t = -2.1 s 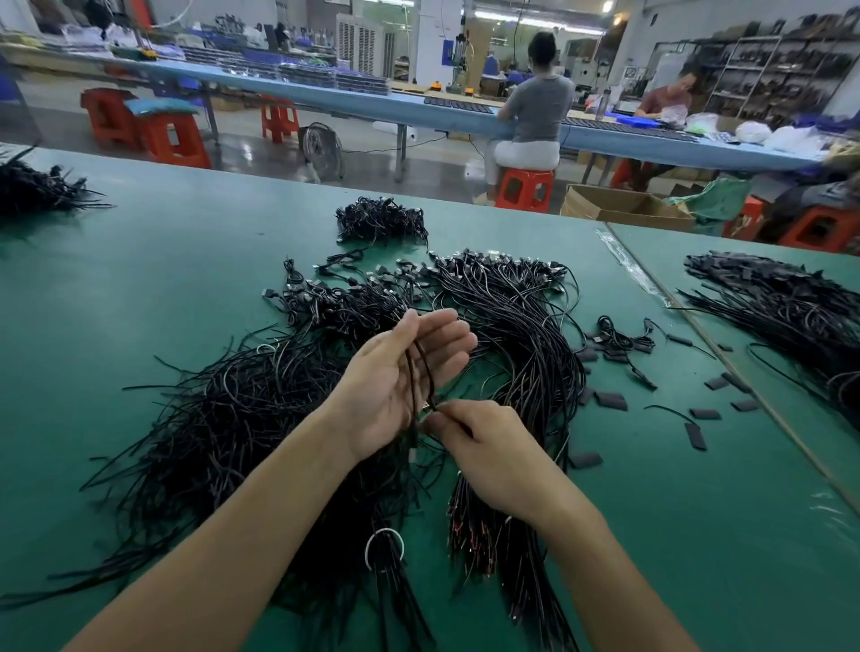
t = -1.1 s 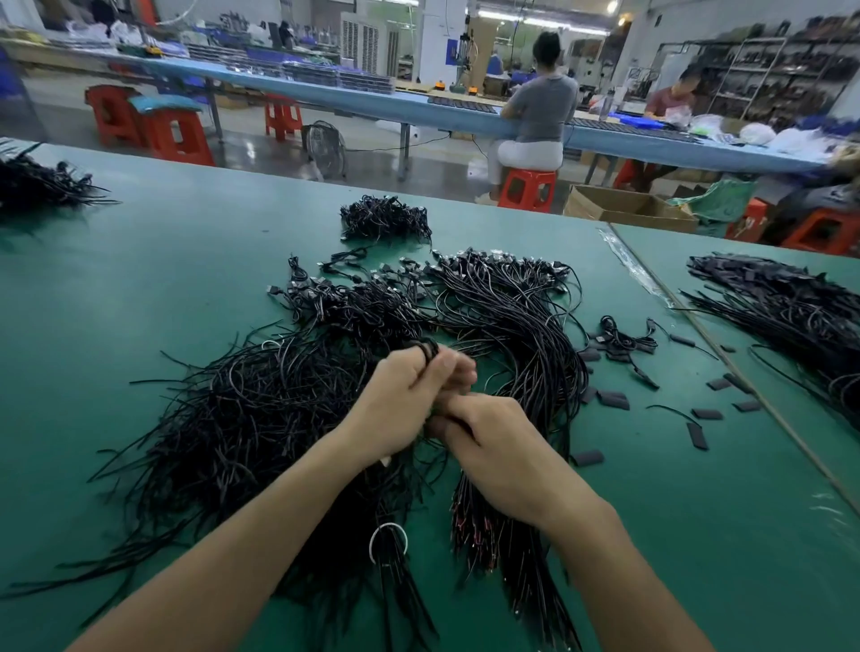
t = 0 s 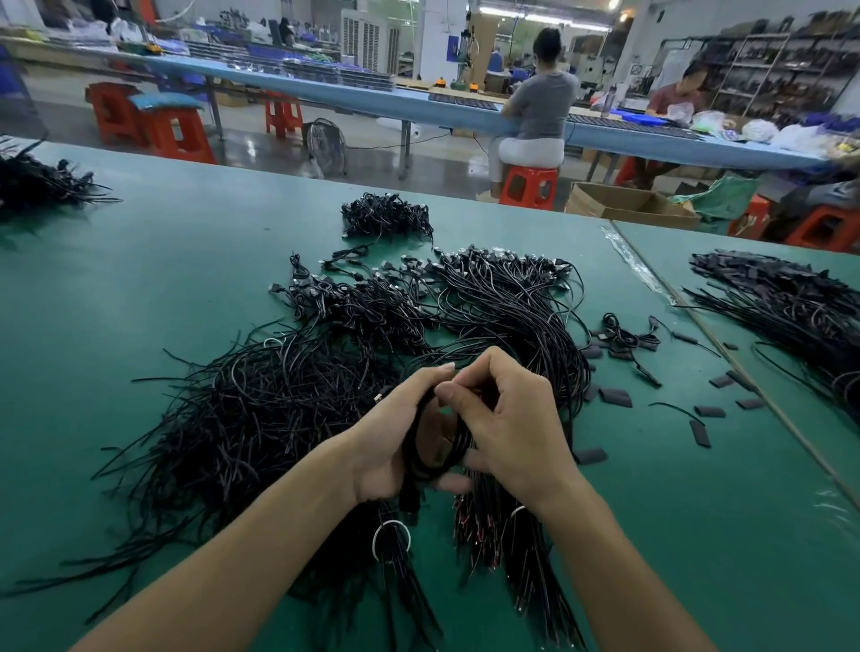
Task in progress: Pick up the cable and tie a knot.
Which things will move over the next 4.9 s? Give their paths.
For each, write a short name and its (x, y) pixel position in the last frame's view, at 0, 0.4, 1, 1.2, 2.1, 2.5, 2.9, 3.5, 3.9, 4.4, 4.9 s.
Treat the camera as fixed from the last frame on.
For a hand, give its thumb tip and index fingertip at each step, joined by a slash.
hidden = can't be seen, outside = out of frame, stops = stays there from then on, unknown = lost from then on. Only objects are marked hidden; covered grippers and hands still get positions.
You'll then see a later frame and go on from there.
black USB cable: (437, 437) (402, 409) (362, 352) (369, 354) (433, 380) (428, 369) (430, 382) (417, 379) (404, 453) (429, 434) (444, 442)
black twist tie: hidden hidden hidden hidden (427, 352) (433, 343) (437, 367) hidden hidden hidden hidden
left hand: (463, 368)/(499, 418) (417, 349)/(414, 411) (353, 319)/(365, 375) (373, 323)/(374, 370) (439, 343)/(465, 350) (412, 321)/(471, 340) (424, 339)/(470, 335) (407, 322)/(422, 394) (437, 417)/(422, 433) (472, 501)/(460, 463) (479, 490)/(460, 466)
right hand: (438, 387)/(456, 394) (462, 359)/(440, 383) (391, 442)/(391, 444) (396, 441)/(394, 437) (445, 361)/(428, 333) (440, 371)/(443, 354) (447, 367)/(431, 365) (436, 402)/(427, 403) (436, 414)/(418, 426) (432, 427)/(415, 398) (433, 418)/(438, 420)

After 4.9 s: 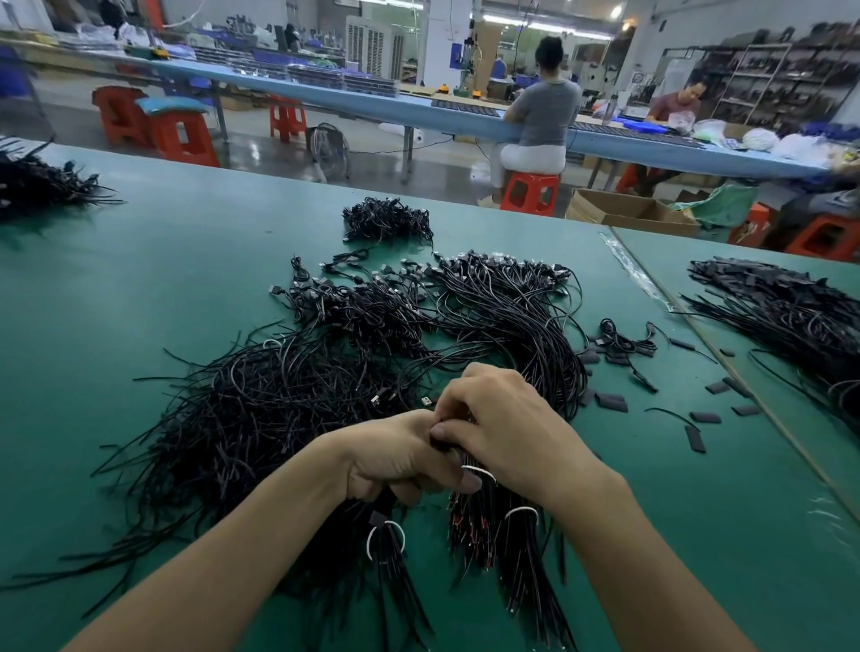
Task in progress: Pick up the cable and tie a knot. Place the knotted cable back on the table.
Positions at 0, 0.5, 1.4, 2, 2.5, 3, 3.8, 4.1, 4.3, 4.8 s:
black USB cable: (439, 444) (452, 424) (438, 372) (443, 375) (473, 408) (449, 370) (463, 365) (447, 371) (453, 368) (413, 317)
left hand: (473, 491)/(455, 467) (467, 404)/(484, 393) (425, 317)/(460, 331) (402, 315)/(476, 360) (473, 394)/(500, 397) (415, 321)/(493, 354) (468, 383)/(456, 378) (462, 359)/(450, 344) (471, 393)/(460, 357) (423, 337)/(416, 321)
right hand: (429, 419)/(433, 421) (465, 377)/(466, 387) (458, 376)/(458, 371) (466, 380)/(461, 383) (489, 366)/(486, 371) (457, 386)/(451, 389) (470, 371)/(466, 371) (453, 383)/(445, 382) (458, 386)/(448, 386) (466, 425)/(468, 425)

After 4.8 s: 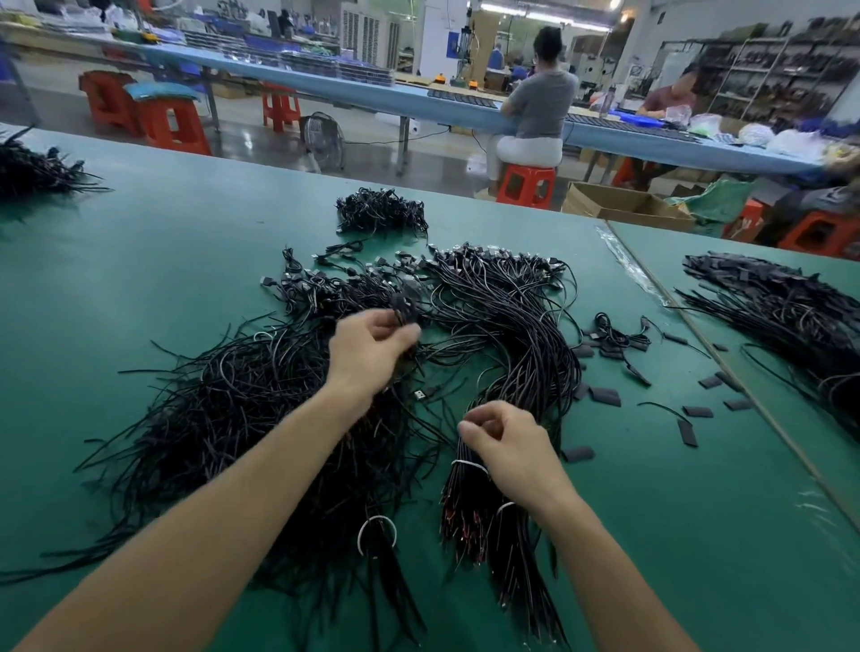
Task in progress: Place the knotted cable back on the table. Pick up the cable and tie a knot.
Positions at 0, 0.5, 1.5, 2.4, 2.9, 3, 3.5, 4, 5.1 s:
black USB cable: hidden (453, 350) (480, 325) (492, 329) (474, 405) (460, 393) (485, 367) (496, 338) (480, 323)
left hand: (417, 330)/(409, 313) (411, 360)/(435, 352) (494, 311)/(464, 340) (419, 304)/(392, 337) (469, 386)/(432, 403) (464, 391)/(439, 398) (458, 384)/(427, 406) (449, 343)/(423, 344) (451, 331)/(413, 358)
right hand: (460, 419)/(462, 419) (468, 432)/(480, 416) (508, 322)/(503, 358) (592, 330)/(564, 357) (515, 388)/(506, 409) (470, 364)/(462, 394) (535, 341)/(523, 379) (587, 321)/(566, 358) (538, 310)/(512, 343)

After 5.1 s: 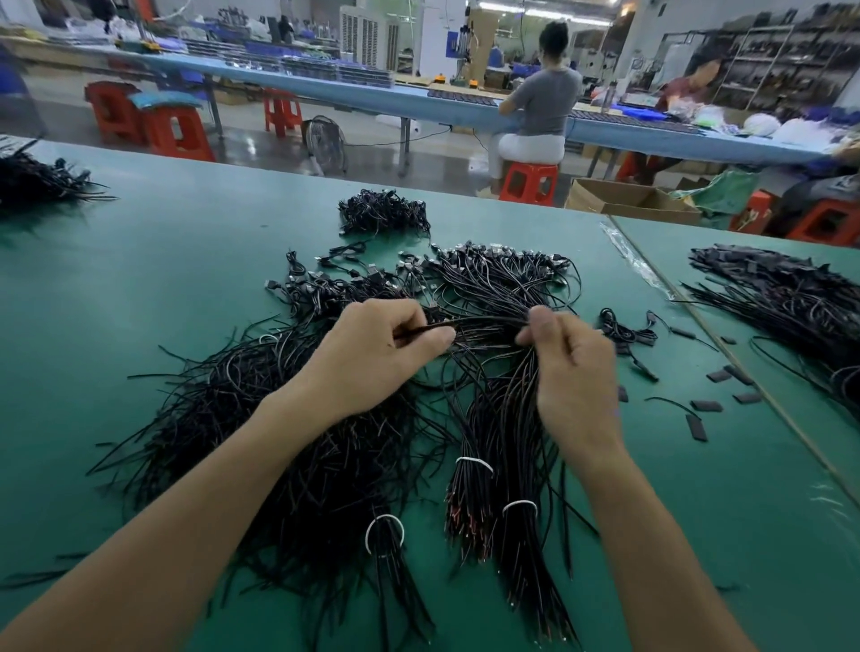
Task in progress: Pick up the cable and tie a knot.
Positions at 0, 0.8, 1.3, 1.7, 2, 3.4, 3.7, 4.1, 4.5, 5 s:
black USB cable: (481, 320) (425, 388) (438, 370) (434, 365) (431, 353) (431, 406) (423, 429) (415, 427) (356, 365) (349, 354)
left hand: (453, 328)/(415, 356) (416, 306)/(447, 326) (459, 326)/(433, 397) (434, 312)/(464, 307) (445, 360)/(456, 381) (456, 353)/(417, 417) (452, 363)/(401, 408) (437, 374)/(453, 421) (357, 335)/(368, 372) (337, 307)/(361, 366)
right hand: (539, 306)/(514, 339) (434, 398)/(452, 436) (465, 338)/(466, 366) (438, 391)/(431, 411) (460, 365)/(456, 379) (444, 376)/(462, 376) (441, 391)/(456, 388) (425, 380)/(438, 388) (397, 435)/(400, 421) (397, 448)/(405, 459)

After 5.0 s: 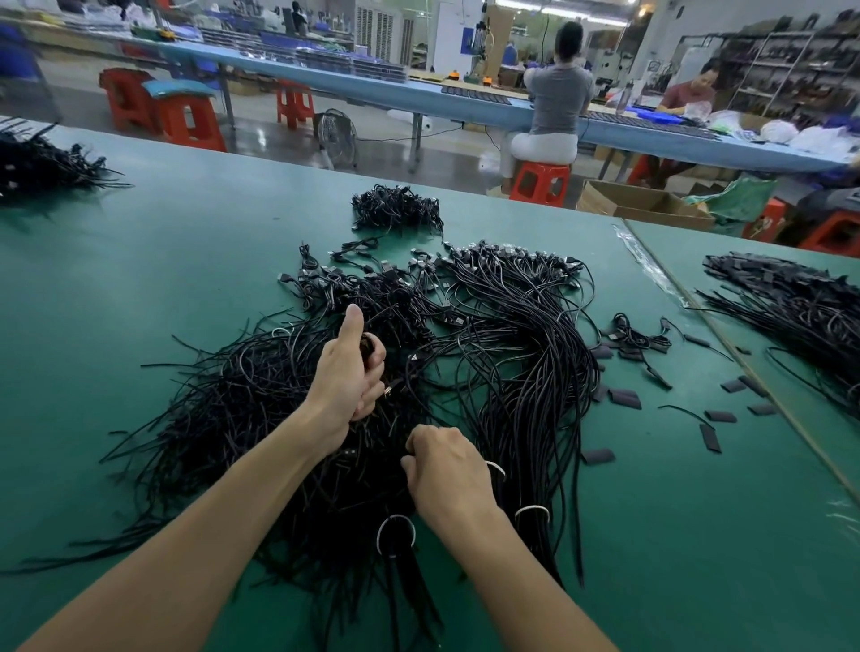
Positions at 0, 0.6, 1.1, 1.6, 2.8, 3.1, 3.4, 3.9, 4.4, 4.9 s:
black USB cable: (365, 352) (407, 371) (444, 411) (425, 368) (430, 449) (446, 449) (433, 461) (438, 459) (459, 393) (470, 375)
black twist tie: hidden (468, 371) (470, 408) (447, 374) hidden hidden hidden hidden hidden hidden
left hand: (355, 303)/(378, 364) (414, 326)/(426, 385) (471, 388)/(499, 374) (428, 319)/(480, 328) (486, 489)/(477, 456) (474, 507)/(473, 468) (475, 469)/(476, 452) (481, 410)/(485, 443) (444, 326)/(478, 365) (478, 380)/(442, 364)
right hand: (409, 448)/(416, 459) (474, 371)/(466, 369) (458, 344)/(462, 336) (442, 380)/(441, 368) (438, 431)/(431, 436) (442, 426)/(429, 430) (458, 418)/(450, 424) (476, 395)/(472, 394) (477, 369)/(493, 376) (479, 369)/(508, 379)

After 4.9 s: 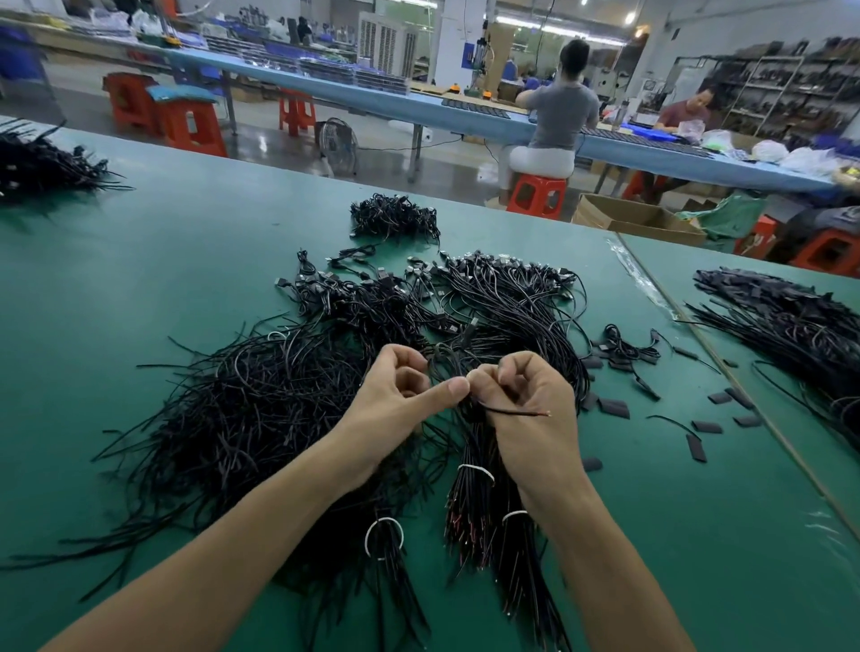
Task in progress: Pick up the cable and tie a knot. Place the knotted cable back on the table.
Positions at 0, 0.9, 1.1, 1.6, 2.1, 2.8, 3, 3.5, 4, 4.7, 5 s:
black USB cable: (460, 380) (447, 408) (447, 404) (462, 384) (449, 406) (456, 378) (410, 314) hidden hidden hidden hidden
black USB cable: hidden hidden hidden hidden hidden hidden hidden (455, 373) (445, 343) (441, 400) (450, 403)
left hand: (467, 384)/(433, 369) (429, 366)/(443, 358) (429, 349)/(433, 361) (467, 417)/(467, 420) (470, 403)/(469, 384) (456, 402)/(446, 423) (414, 311)/(404, 317) (423, 368)/(434, 364) (405, 327)/(397, 353) (448, 399)/(422, 403) (448, 403)/(394, 424)
right hand: (468, 374)/(495, 385) (460, 396)/(473, 409) (460, 399)/(480, 405) (470, 389)/(491, 402) (459, 409)/(477, 416) (465, 393)/(480, 395) (471, 414)/(473, 412) (477, 397)/(480, 382) (499, 348)/(487, 364) (442, 393)/(437, 362) (481, 399)/(482, 415)

